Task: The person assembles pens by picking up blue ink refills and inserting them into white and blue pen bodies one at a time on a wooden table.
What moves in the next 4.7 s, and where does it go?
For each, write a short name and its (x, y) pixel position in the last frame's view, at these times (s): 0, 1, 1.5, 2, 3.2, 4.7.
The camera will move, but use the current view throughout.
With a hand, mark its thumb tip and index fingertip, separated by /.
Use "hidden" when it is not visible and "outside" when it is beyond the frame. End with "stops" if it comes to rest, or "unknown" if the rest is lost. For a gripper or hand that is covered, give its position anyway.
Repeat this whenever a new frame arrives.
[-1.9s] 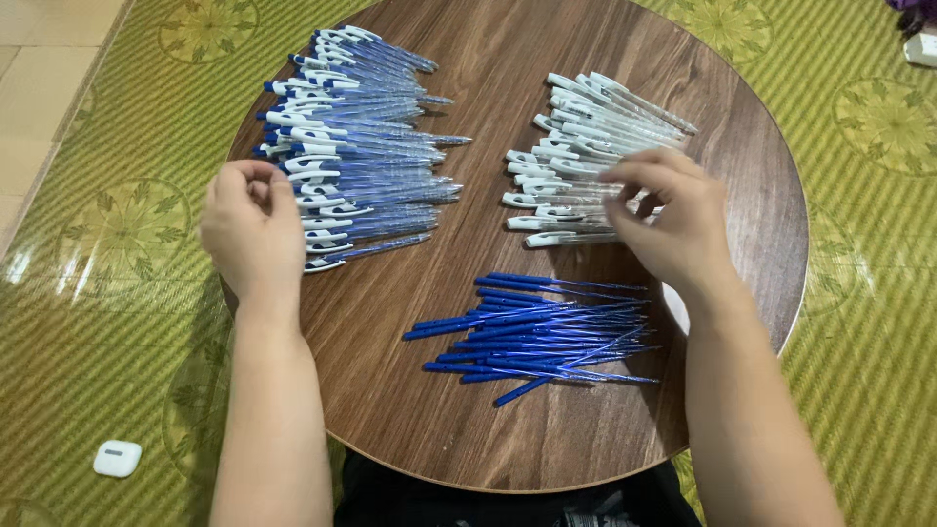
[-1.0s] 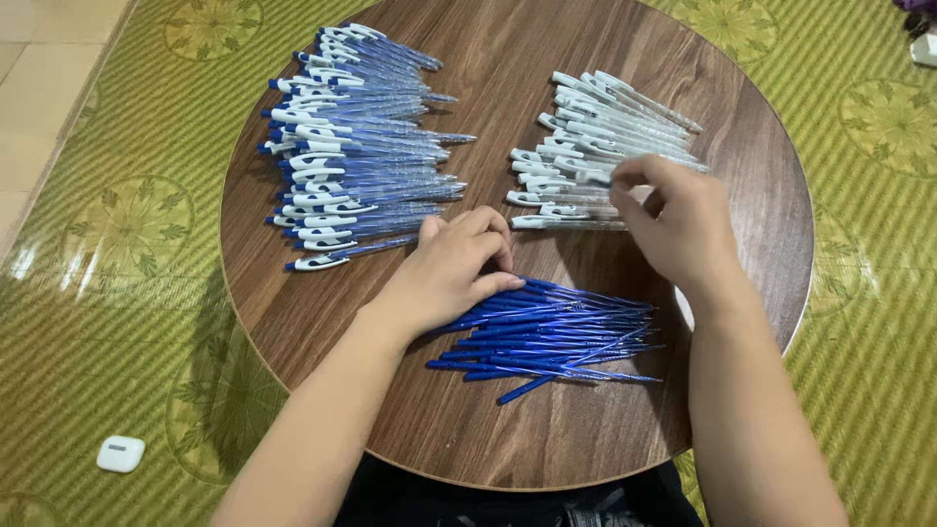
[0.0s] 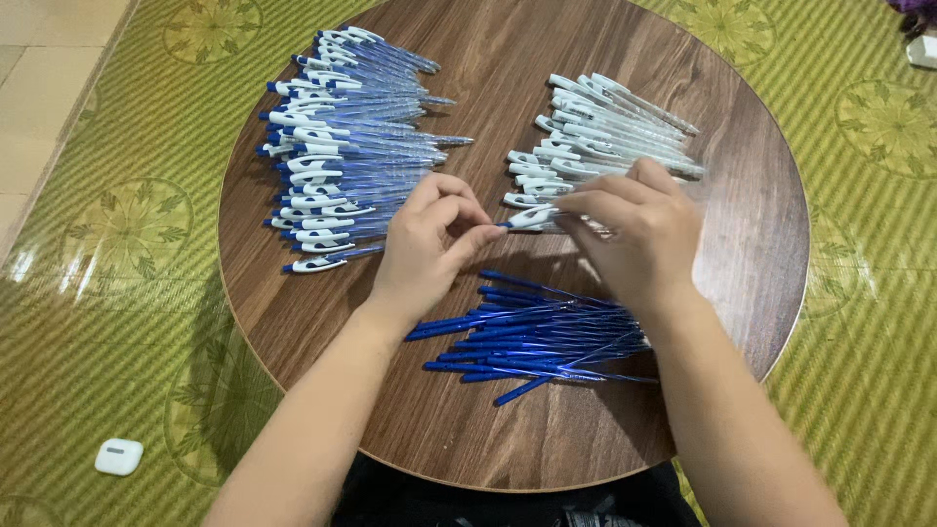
clear pen barrel with white clip: (574, 215) (542, 237) (533, 228) (338, 218) (342, 220) hidden
blue ink refill: (564, 217) (536, 237) (527, 228) (335, 219) (339, 222) hidden
clear pen barrel with white clip: hidden hidden hidden (572, 229) (681, 183) (542, 218)
blue ink refill: (553, 291) (553, 291) (553, 291) (553, 291) (544, 247) (535, 220)
left hand: (503, 228)/(485, 226) (474, 208)/(470, 277) (476, 228)/(461, 232) (265, 215)/(260, 258) (479, 255)/(468, 242) (474, 201)/(472, 260)
right hand: (563, 206)/(560, 204) (527, 221)/(539, 246) (521, 238)/(519, 218) (586, 245)/(583, 221) (643, 182)/(645, 158) (550, 196)/(564, 231)

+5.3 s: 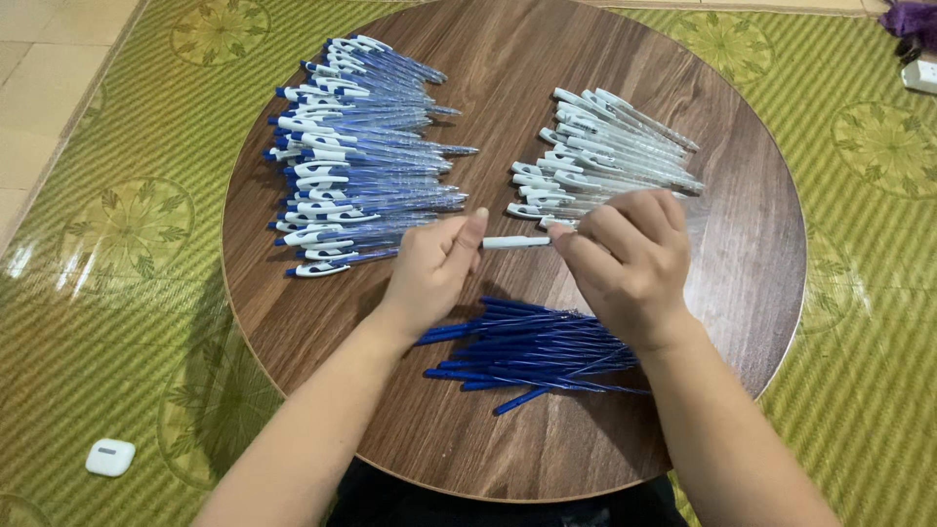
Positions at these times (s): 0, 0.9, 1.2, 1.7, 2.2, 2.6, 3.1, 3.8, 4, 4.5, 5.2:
clear pen barrel with white clip: (549, 240) (362, 226) (365, 237) hidden hidden hidden hidden hidden hidden hidden hidden
blue ink refill: (543, 240) (358, 226) (361, 237) hidden hidden hidden hidden hidden hidden hidden hidden
clear pen barrel with white clip: hidden (599, 229) (605, 237) (618, 224) (638, 211) (673, 195) (678, 192) (564, 233) (548, 242) (435, 212) hidden
blue ink refill: hidden (556, 313) (556, 313) (556, 313) (570, 302) (562, 274) (571, 263) (558, 234) (543, 241) (431, 214) hidden
clear pen barrel with white clip: hidden hidden (570, 216) (570, 216) (570, 216) (570, 216) (570, 216) (570, 215) (570, 215) (570, 214) (597, 223)
left hand: (487, 218)/(477, 269) (313, 223)/(310, 223) (322, 232)/(310, 218) (431, 287)/(436, 286) (502, 291)/(491, 277) (507, 281)/(497, 266) (502, 270)/(502, 260) (506, 256)/(500, 248) (481, 228)/(480, 242) (360, 212)/(362, 231) (406, 291)/(411, 287)
right hand: (552, 216)/(569, 250) (598, 246)/(595, 214) (603, 252)/(603, 229) (615, 237)/(609, 214) (631, 220)/(628, 199) (656, 202)/(659, 181) (662, 199)/(666, 179) (572, 227)/(552, 227) (547, 226)/(543, 237) (584, 228)/(577, 199) (601, 236)/(598, 219)

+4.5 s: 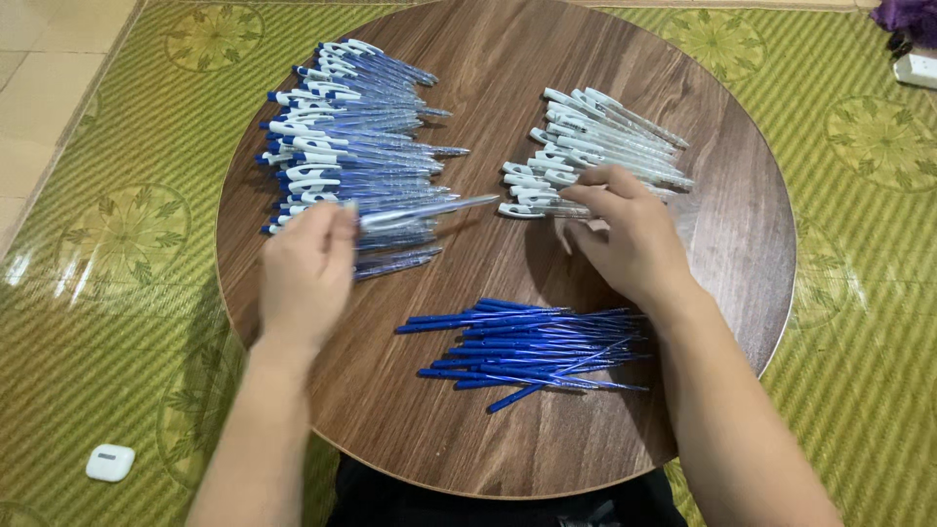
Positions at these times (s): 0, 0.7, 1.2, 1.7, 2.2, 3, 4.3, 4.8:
clear pen barrel with white clip: (559, 211) (587, 219) (621, 204) (599, 200) (605, 197) (519, 246) hidden hidden
blue ink refill: (483, 315) (483, 315) (491, 244) (485, 233) (468, 227) (513, 247) hidden hidden
clear pen barrel with white clip: hidden hidden hidden hidden hidden (576, 200) (592, 215) (613, 198)
blue ink refill: hidden hidden (477, 315) (477, 315) (477, 315) (477, 315) (477, 315) (470, 257)
left hand: (350, 212)/(353, 231) (397, 289)/(402, 285) (418, 264)/(417, 261) (412, 249)/(411, 246) (409, 247)/(406, 244) (455, 228)/(459, 291) (362, 263)/(369, 260) (397, 281)/(391, 275)
right hand: (573, 224)/(565, 195) (591, 232)/(588, 215) (619, 215)/(619, 194) (595, 208)/(596, 193) (607, 208)/(603, 191) (531, 220)/(541, 251) (588, 225)/(590, 211) (607, 211)/(604, 191)

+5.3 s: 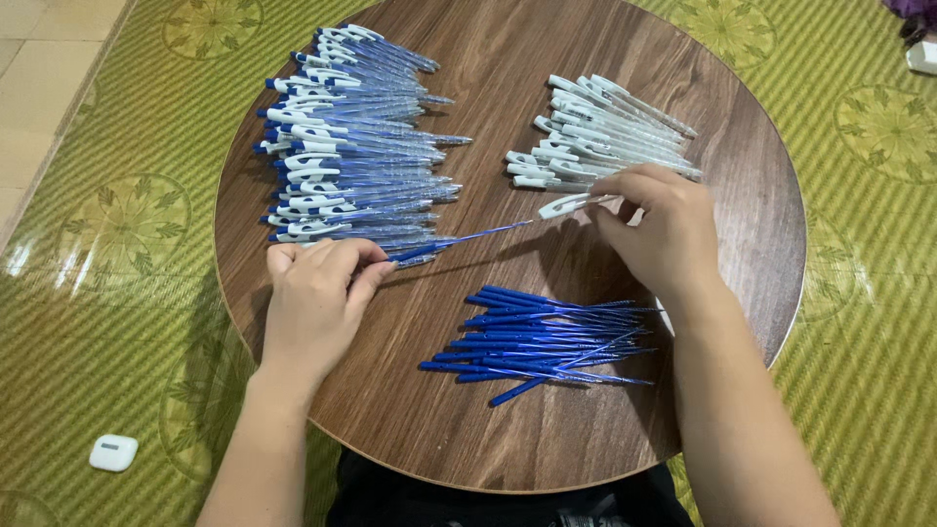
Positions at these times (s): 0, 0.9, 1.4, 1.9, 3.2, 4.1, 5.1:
clear pen barrel with white clip: (600, 198) (509, 235) (354, 243) hidden hidden hidden hidden
blue ink refill: (458, 240) (504, 235) (349, 243) hidden hidden hidden hidden
clear pen barrel with white clip: (574, 186) (574, 186) (578, 208) (624, 189) (694, 274) (515, 258) (375, 249)
blue ink refill: hidden hidden (558, 302) (555, 301) (556, 288) (512, 259) (371, 249)
left hand: (388, 264)/(382, 260) (444, 224)/(452, 248) (292, 235)/(285, 245) (476, 285)/(478, 277) (496, 295)/(491, 287) (448, 232)/(437, 280) (310, 232)/(298, 267)
right hand: (605, 209)/(593, 192) (517, 235)/(529, 229) (587, 222)/(584, 200) (616, 199)/(615, 183) (703, 272)/(708, 260) (512, 256)/(521, 246) (596, 104)/(616, 73)

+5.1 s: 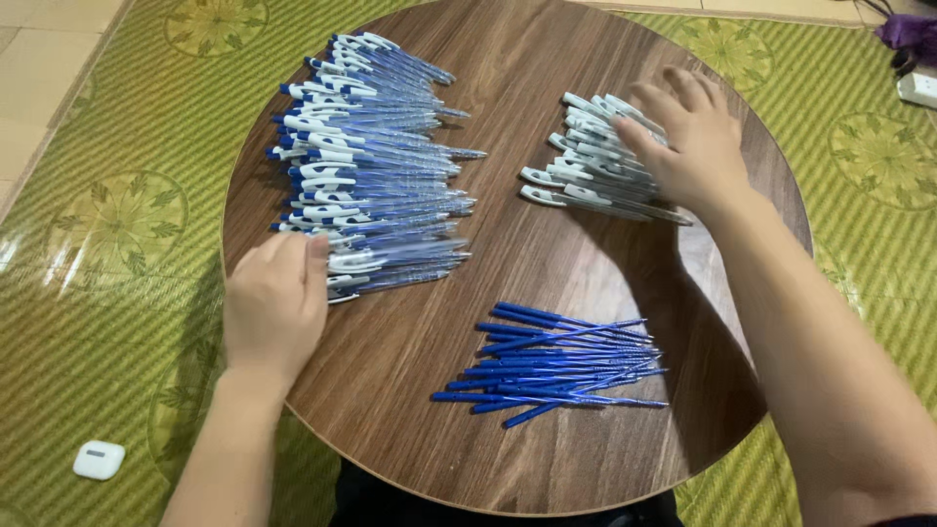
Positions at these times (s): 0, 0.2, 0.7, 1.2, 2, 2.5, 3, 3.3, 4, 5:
pile of empty clear pen barrels: (611, 161) (602, 160) (596, 216) (618, 215) stops
clear pen barrel with white clip: hidden hidden hidden hidden (647, 237) (647, 237) (646, 236) (649, 238) (683, 200) (662, 198)
blue ink refill: hidden hidden (565, 318) (565, 318) (578, 300) (576, 292) (568, 300) (572, 285) (535, 210) (548, 220)
left hand: (325, 241)/(310, 274) (337, 255)/(306, 288) (350, 282)/(327, 284) (413, 313)/(414, 284) (512, 273)/(516, 267) (527, 283)/(510, 269) (516, 298)/(500, 279) (510, 271)/(499, 259) (473, 220)/(458, 215) (494, 225)/(481, 221)
right hand: (614, 123)/(633, 93) (569, 153)/(584, 115) (558, 233)/(559, 172) (583, 282)/(571, 248) (577, 336)/(579, 329) (617, 227)/(615, 198) (625, 248)/(622, 223) (624, 250)/(621, 228) (660, 196)/(652, 197) (649, 196)/(632, 200)

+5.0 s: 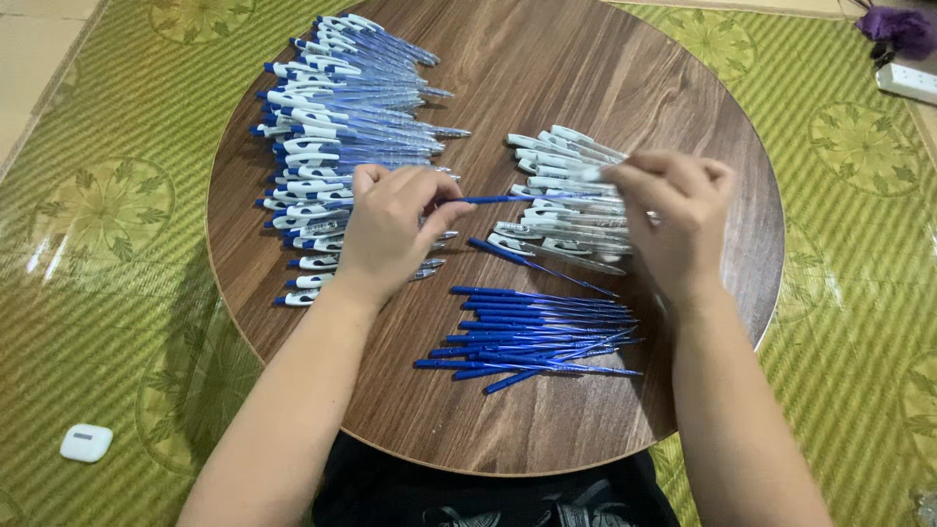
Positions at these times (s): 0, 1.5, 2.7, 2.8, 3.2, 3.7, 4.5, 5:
clear pen barrel with white clip: (632, 176) (554, 224) hidden hidden hidden hidden hidden hidden
blue ink refill: (524, 198) (549, 224) hidden hidden hidden hidden hidden hidden
clear pen barrel with white clip: hidden hidden (626, 232) (628, 236) (679, 189) (663, 188) (552, 229) (547, 230)
blue ink refill: (539, 268) (539, 268) (549, 277) (548, 270) (527, 225) (518, 216) (546, 229) (542, 230)
left hand: (471, 201)/(458, 197) (488, 211)/(475, 237) (469, 261)/(474, 243) (472, 259)/(472, 242) (453, 236)/(439, 238) (448, 229)/(434, 227) (493, 218)/(489, 226) (490, 225)/(480, 228)
right hand: (620, 174)/(604, 177) (538, 219)/(526, 210) (617, 253)/(613, 221) (618, 253)/(617, 225) (674, 199)/(663, 181) (661, 204)/(650, 192) (546, 225)/(532, 222) (537, 236)/(525, 217)

